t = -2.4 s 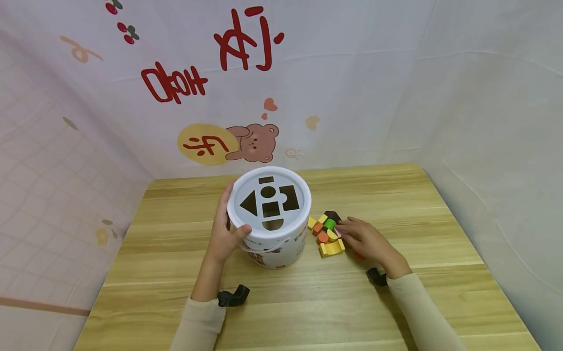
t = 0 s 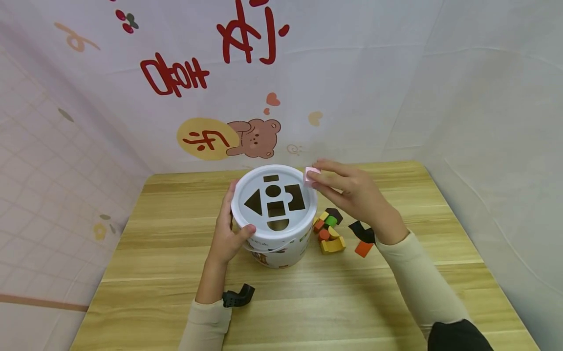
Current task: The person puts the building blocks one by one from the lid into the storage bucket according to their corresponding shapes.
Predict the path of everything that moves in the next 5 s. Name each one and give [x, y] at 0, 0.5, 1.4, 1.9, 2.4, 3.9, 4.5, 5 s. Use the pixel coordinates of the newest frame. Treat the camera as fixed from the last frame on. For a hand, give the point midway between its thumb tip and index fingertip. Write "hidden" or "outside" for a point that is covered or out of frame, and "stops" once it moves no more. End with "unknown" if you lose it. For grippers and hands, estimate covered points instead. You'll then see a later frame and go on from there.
pink cube block: [311, 175] [279, 197] [275, 206] hidden hidden hidden hidden hidden
right hand: [310, 185] [282, 204] [276, 212] [281, 209] [327, 190] [331, 231] [329, 236] [330, 237]

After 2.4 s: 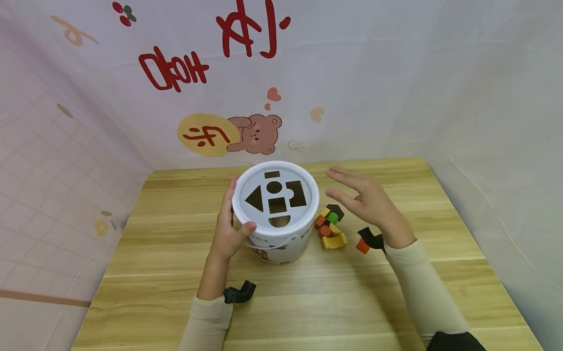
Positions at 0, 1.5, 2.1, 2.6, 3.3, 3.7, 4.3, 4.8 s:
yellow semicircle block: [334, 229] hidden [333, 228] [332, 231] [335, 218] [335, 207] [335, 190] [324, 181]
right hand: [328, 187] [332, 227] [330, 233] [332, 234] [335, 222] [336, 211] [335, 194] [324, 186]

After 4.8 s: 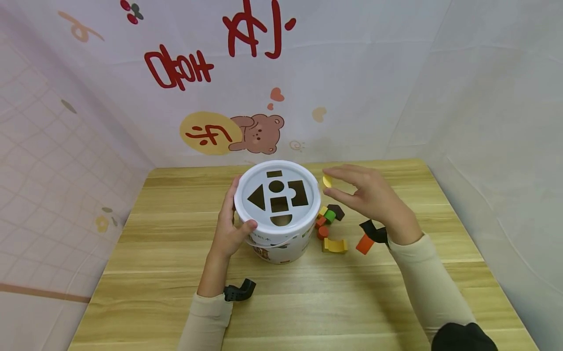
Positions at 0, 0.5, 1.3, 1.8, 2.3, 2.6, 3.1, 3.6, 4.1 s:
yellow semicircle block: [326, 181] [295, 203] [281, 218] hidden hidden hidden hidden hidden hidden
right hand: [326, 186] [293, 207] [278, 219] [286, 214] [332, 194] [351, 195] [343, 204] [333, 214] [327, 216]

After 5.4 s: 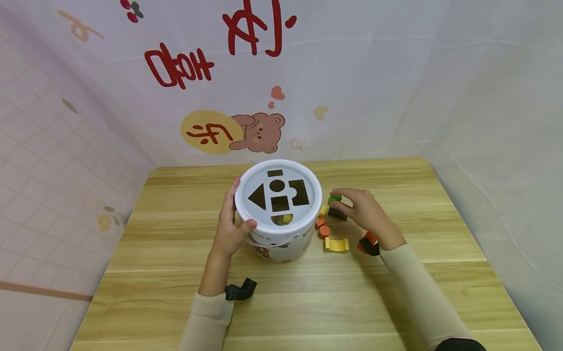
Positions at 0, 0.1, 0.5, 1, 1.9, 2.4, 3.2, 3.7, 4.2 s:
green cylinder block: [334, 199] [334, 196] [333, 182] [318, 163] [276, 191] hidden hidden hidden hidden
right hand: [333, 202] [332, 200] [331, 184] [314, 167] [271, 194] [273, 185] [329, 201] [317, 216] [324, 218]

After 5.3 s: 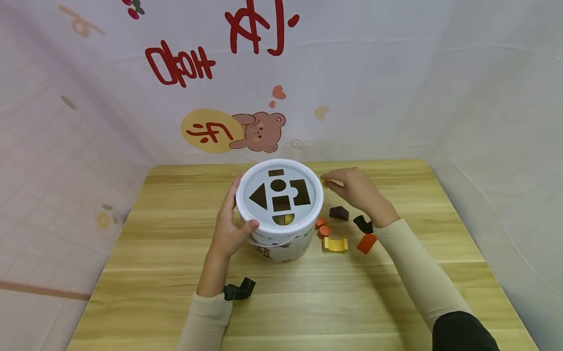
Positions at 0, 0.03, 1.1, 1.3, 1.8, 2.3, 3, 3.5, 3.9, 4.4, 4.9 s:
small yellow rectangular block: [323, 181] [322, 179] [292, 157] [281, 162] [275, 169] hidden hidden hidden hidden hidden hidden
right hand: [324, 183] [323, 181] [295, 160] [285, 164] [278, 171] [282, 167] [334, 181] [339, 206] [338, 213] [331, 214] [332, 223]

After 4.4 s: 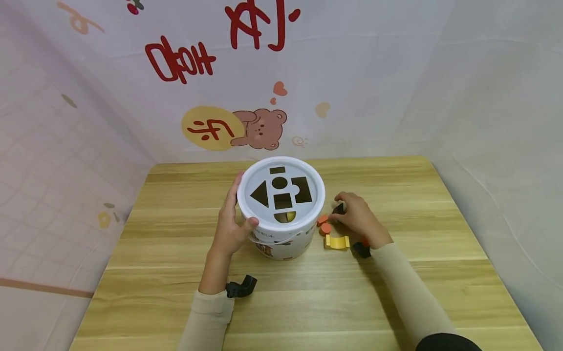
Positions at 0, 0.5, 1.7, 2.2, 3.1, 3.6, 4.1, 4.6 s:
dark brown triangle block: [339, 210] [335, 217] [334, 213] [334, 197] [328, 162] [309, 158] [274, 177] [261, 192]
right hand: [333, 211] [333, 220] [333, 219] [334, 203] [329, 168] [310, 164] [275, 181] [263, 199]

